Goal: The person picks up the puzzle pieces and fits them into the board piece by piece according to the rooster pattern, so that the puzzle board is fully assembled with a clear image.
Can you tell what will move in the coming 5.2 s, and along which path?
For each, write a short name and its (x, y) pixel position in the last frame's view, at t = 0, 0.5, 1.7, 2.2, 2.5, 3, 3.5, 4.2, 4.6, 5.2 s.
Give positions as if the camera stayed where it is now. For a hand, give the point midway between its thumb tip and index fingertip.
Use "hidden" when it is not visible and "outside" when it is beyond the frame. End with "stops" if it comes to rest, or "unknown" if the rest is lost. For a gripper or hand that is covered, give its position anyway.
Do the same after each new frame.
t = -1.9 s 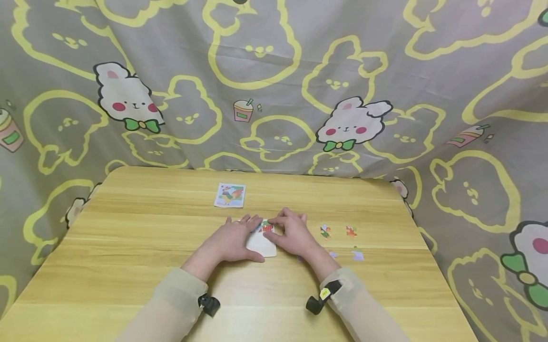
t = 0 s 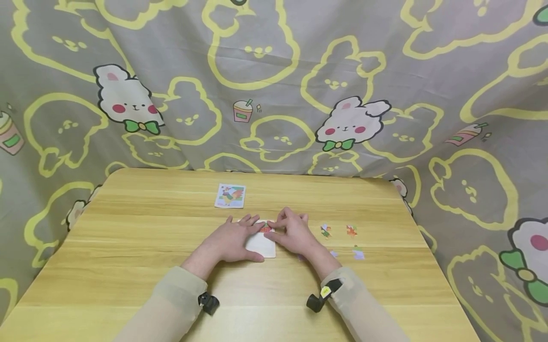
blue and green edge puzzle piece: hidden hidden hidden hidden (297, 229) (297, 229) (296, 230) (292, 230) (281, 232) (257, 237)
right hand: (266, 230) (266, 230) (266, 230) (292, 224) (304, 227) (300, 232) (298, 232) (294, 232) (281, 233) (259, 236)

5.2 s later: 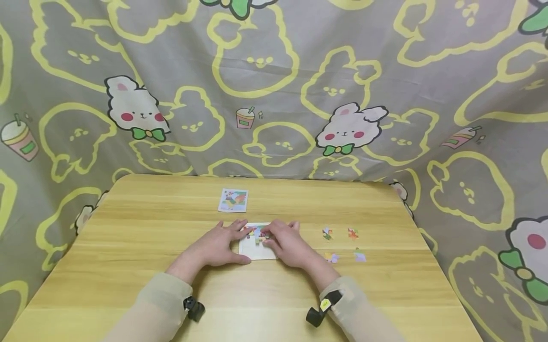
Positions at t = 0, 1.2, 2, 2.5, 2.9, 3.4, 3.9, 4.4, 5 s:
blue and green edge puzzle piece: (259, 239) (249, 239) stops
right hand: (262, 238) (249, 240) (250, 240) (251, 240) (260, 239) (288, 233) (310, 232) (321, 234) (329, 236)

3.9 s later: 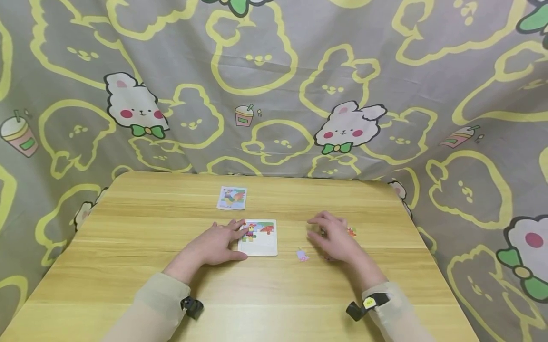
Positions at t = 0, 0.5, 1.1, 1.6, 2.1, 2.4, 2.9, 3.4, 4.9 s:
multicolored rooster body puzzle piece: (325, 231) (324, 230) (325, 230) (325, 229) (322, 230) (320, 228) (310, 228) (296, 229) (258, 236)
right hand: (308, 230) (319, 232) (327, 234) (325, 232) (323, 232) (322, 230) (312, 230) (298, 231) (260, 237)

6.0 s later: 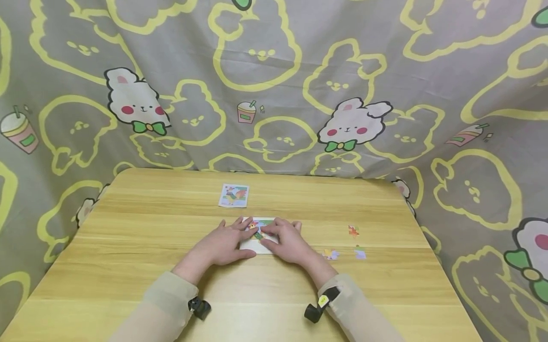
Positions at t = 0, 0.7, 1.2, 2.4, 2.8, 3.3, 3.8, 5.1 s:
orange rooster tail puzzle piece: (354, 231) (354, 231) (354, 231) (354, 231) (355, 231) (356, 232) (358, 230) (341, 230)
right hand: (260, 236) (265, 236) (302, 234) (354, 230) (357, 232) (357, 234) (353, 232) (338, 233)

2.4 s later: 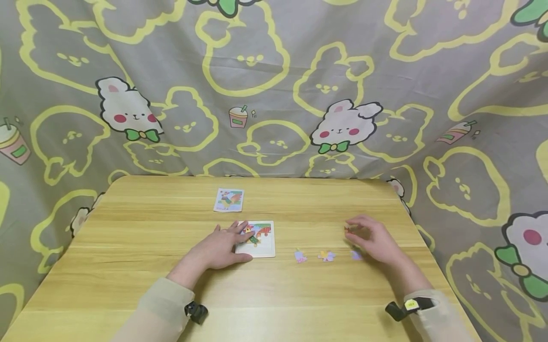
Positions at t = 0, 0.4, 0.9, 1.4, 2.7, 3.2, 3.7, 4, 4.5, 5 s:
orange rooster tail puzzle piece: (348, 230) (350, 232) (350, 232) (352, 231) (334, 231) (323, 230) (310, 232) (299, 233) (284, 237) (269, 237)
right hand: (348, 231) (352, 232) (352, 235) (348, 232) (332, 234) (322, 235) (307, 237) (298, 238) (281, 242) (269, 243)

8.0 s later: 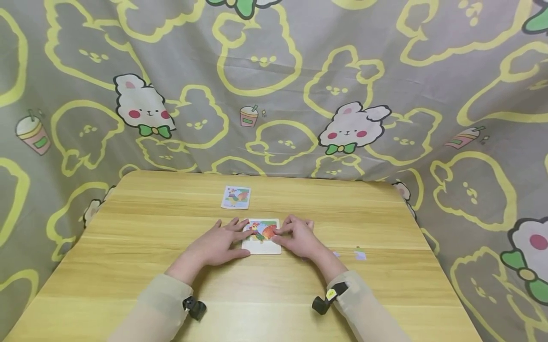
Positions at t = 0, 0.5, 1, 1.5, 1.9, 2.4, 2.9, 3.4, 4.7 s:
lavender corner puzzle piece: (305, 255) (305, 255) (305, 255) (305, 255) (306, 255) (307, 255) (305, 255) (306, 255) (273, 240)
right hand: (273, 237) (273, 236) (287, 238) (302, 247) (305, 255) (307, 258) (305, 257) (305, 256) (272, 243)

